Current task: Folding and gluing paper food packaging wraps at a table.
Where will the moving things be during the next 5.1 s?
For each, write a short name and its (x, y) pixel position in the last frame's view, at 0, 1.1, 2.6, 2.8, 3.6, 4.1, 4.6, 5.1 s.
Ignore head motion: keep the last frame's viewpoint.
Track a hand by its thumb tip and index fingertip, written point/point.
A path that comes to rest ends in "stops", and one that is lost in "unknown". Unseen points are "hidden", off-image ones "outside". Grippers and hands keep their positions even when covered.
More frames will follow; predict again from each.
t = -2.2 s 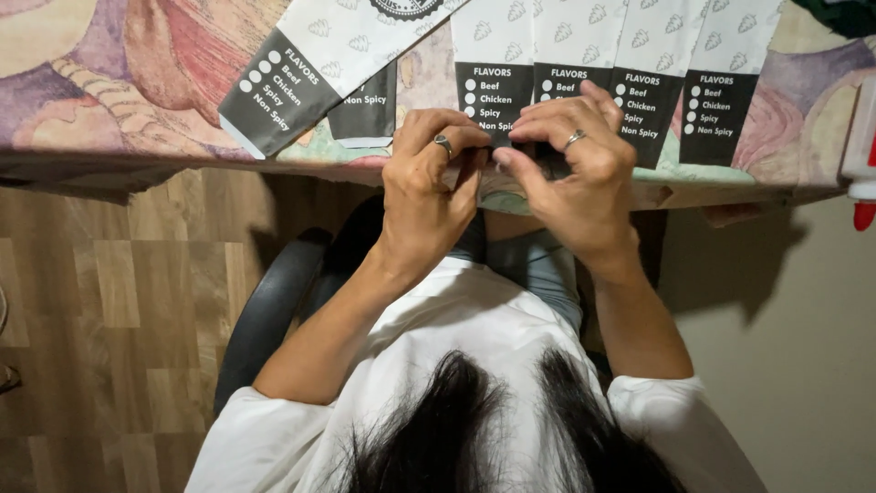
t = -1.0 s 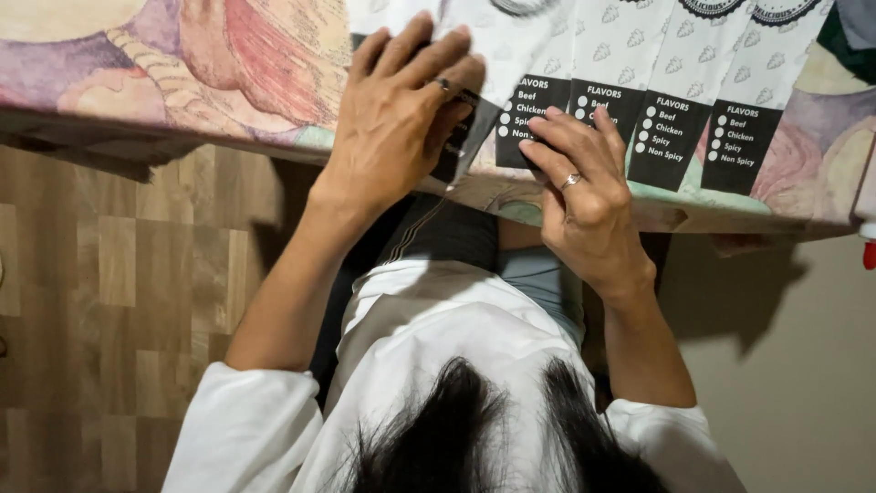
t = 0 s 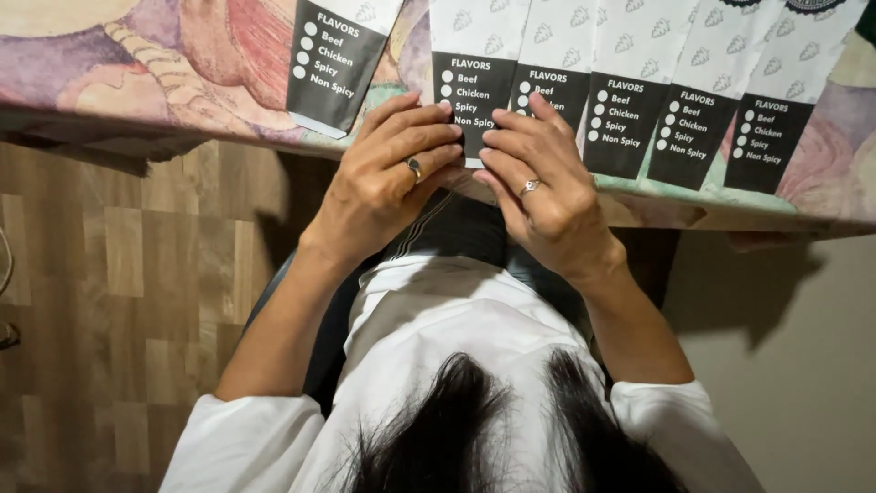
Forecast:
black-and-white paper food wrap: (342, 27) (342, 27) (392, 47) (396, 44) (382, 32) stops
left hand: (464, 165)/(460, 151) (411, 161)/(459, 125) (376, 128)/(367, 127) (386, 127)/(371, 118) (622, 157)/(624, 126) (739, 186)/(752, 166) (734, 221)/(756, 169) (743, 211)/(754, 171)
right hand: (472, 166)/(485, 155) (486, 149)/(484, 142) (402, 137)/(412, 139) (404, 136)/(412, 132) outside outside (855, 216)/outside (856, 215)/outside

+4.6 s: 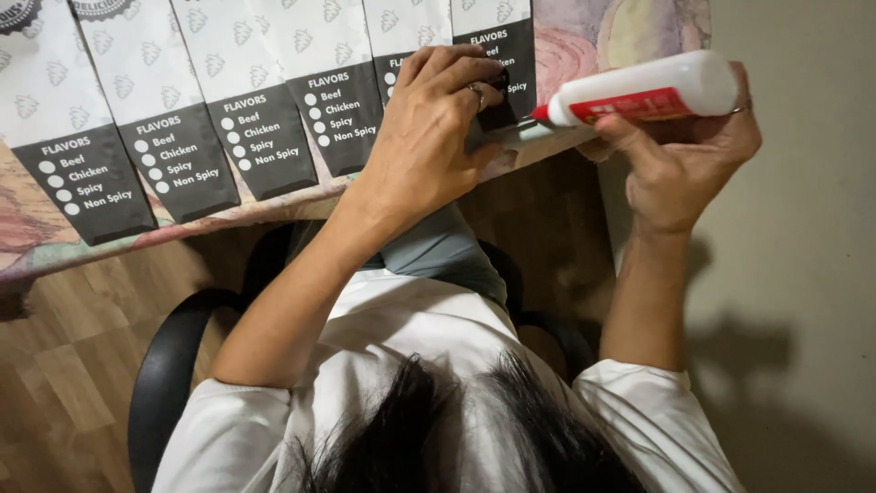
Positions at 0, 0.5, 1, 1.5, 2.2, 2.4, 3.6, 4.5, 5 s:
white glue bottle with red nozzle: (641, 93) (645, 91) (594, 99) (666, 90) (644, 90) (600, 95) (518, 114) (575, 116) (498, 113)
left hand: (508, 158)/(500, 101) (510, 145)/(498, 104) (470, 113)/(496, 102) (446, 81)/(457, 101) (473, 160)/(478, 105) (463, 158)/(475, 108) (415, 163)/(418, 137) (391, 145)/(412, 137) (344, 164)/(334, 151)
right hand: (600, 111)/(678, 73) (611, 107)/(691, 71) (568, 123)/(654, 92) (633, 109)/(688, 95) (616, 108)/(675, 79) (569, 115)/(648, 65) (495, 139)/(592, 89) (545, 134)/(615, 97) (476, 141)/(566, 109)

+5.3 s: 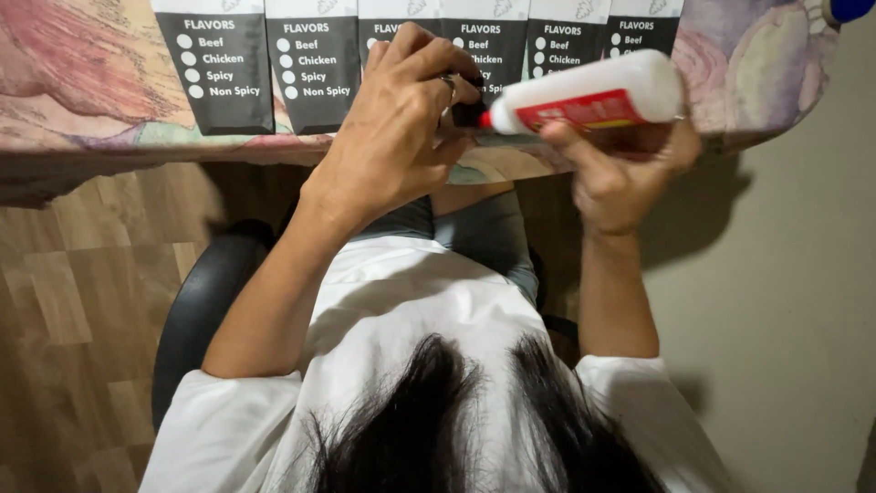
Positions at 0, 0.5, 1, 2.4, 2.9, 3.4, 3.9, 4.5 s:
white glue bottle with red nozzle: (586, 96) (644, 102) (633, 97) (582, 103) (661, 95) (500, 90) (572, 88) (564, 94)
left hand: (464, 136)/(472, 107) (479, 117)/(470, 109) (466, 122)/(463, 127) (438, 106)/(464, 112) (386, 83)/(391, 86) (382, 139)/(387, 104) (381, 121)/(386, 104) (343, 109)/(383, 103)
right hand: (551, 120)/(639, 80) (611, 127)/(721, 114) (601, 125)/(707, 104) (553, 126)/(644, 105) (618, 115)/(696, 99) (473, 121)/(576, 60) (548, 115)/(651, 80) (541, 115)/(640, 79)

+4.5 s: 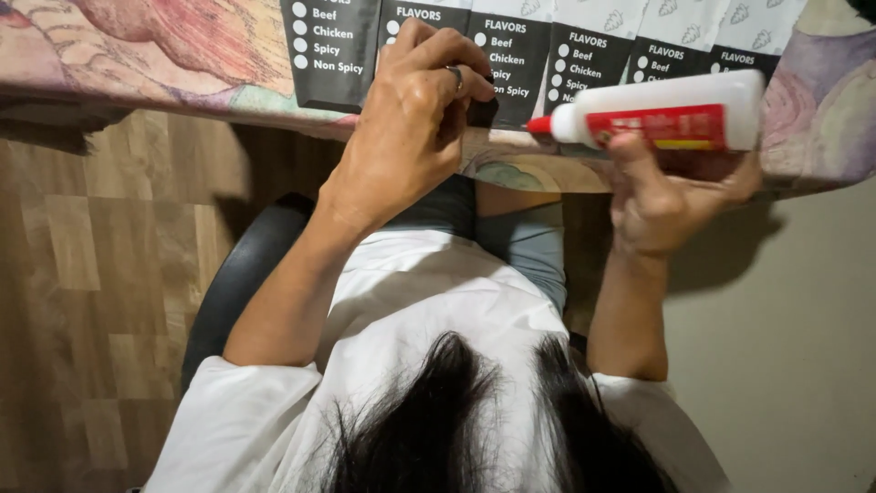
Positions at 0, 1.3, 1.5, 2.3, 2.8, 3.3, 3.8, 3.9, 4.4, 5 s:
white glue bottle with red nozzle: (657, 114) (582, 80) (574, 82) (526, 88) (534, 49) (385, 51) (442, 49) (422, 58) (424, 55) (456, 56)
left hand: (445, 99)/(488, 98) (416, 135)/(414, 83) (417, 113)/(411, 81) (359, 86)/(410, 78) (294, 59)/(291, 61) (271, 97)/(293, 63) (270, 96)/(293, 62) (270, 102)/(292, 61) (269, 111)/(290, 62) (275, 94)/(289, 66)
right hand: (627, 132)/(744, 111) (554, 112)/(676, 77) (546, 114)/(674, 81) (510, 118)/(621, 82) (518, 86)/(640, 52) (386, 90)/(462, 9) (445, 85)/(546, 2) (422, 90)/(496, 9) (437, 94)/(525, 9) (458, 90)/(558, 46)

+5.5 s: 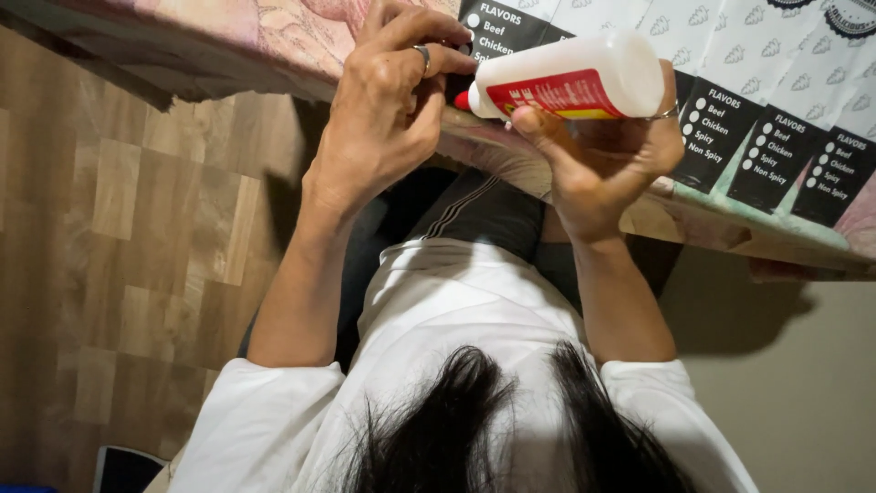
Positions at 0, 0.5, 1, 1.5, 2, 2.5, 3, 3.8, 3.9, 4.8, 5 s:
white glue bottle with red nozzle: (564, 79) (595, 97) (776, 130) outside outside stops
black-and-white paper food wrap: (854, 129) (854, 129) (854, 129) (854, 129) (854, 151) (860, 160) outside outside outside outside outside
black-and-white paper food wrap: (801, 110) (801, 110) (801, 110) (801, 110) (801, 110) (801, 110) (801, 110) (801, 110) (801, 110) (792, 136) (797, 137)
left hand: (428, 79)/(474, 64) (435, 65)/(476, 63) (449, 75)/(488, 65) (858, 188)/(833, 188) (810, 222)/(844, 207) (824, 214)/(797, 222) (832, 204)/(853, 209) (797, 218)/(850, 225) (763, 193)/(818, 193) (766, 193)/(743, 195) (759, 190)/(758, 195)
right hand: (517, 122)/(664, 72) (557, 125)/(670, 72) (735, 153)/(807, 153) outside (843, 238)/(863, 229) (855, 226)/(853, 235) (853, 208)/outside outside outside (821, 206)/(809, 215) (815, 198)/(824, 219)

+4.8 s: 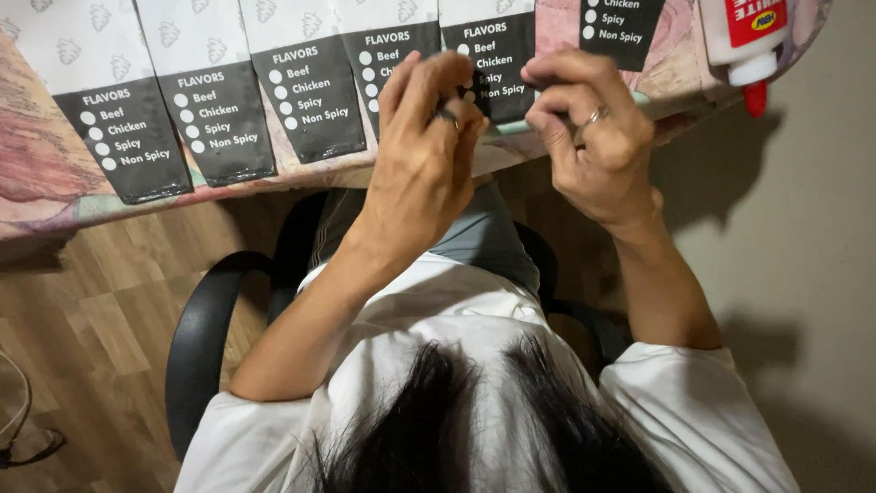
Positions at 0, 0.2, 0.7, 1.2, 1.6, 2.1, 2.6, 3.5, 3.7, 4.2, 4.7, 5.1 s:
left hand: (478, 110)/(463, 123) (474, 109)/(459, 122) (440, 135)/(465, 100) (449, 120)/(465, 83) (437, 145)/(463, 129) (388, 146)/(378, 146) (393, 133)/(376, 142) (391, 122)/(368, 122) (379, 133)/(373, 121) (367, 119)/(372, 111) (317, 150)/(322, 137) (305, 162)/(282, 150)
right hand: (535, 96)/(535, 109) (529, 89)/(543, 109) (530, 93)/(541, 91) (534, 85)/(534, 76) (559, 88)/(521, 83) (427, 143)/(426, 126) (430, 122)/(439, 134) (443, 125)/(440, 124) (450, 124)/(424, 111) (416, 106)/(427, 91) (462, 114)/(418, 97) (341, 165)/(329, 143)

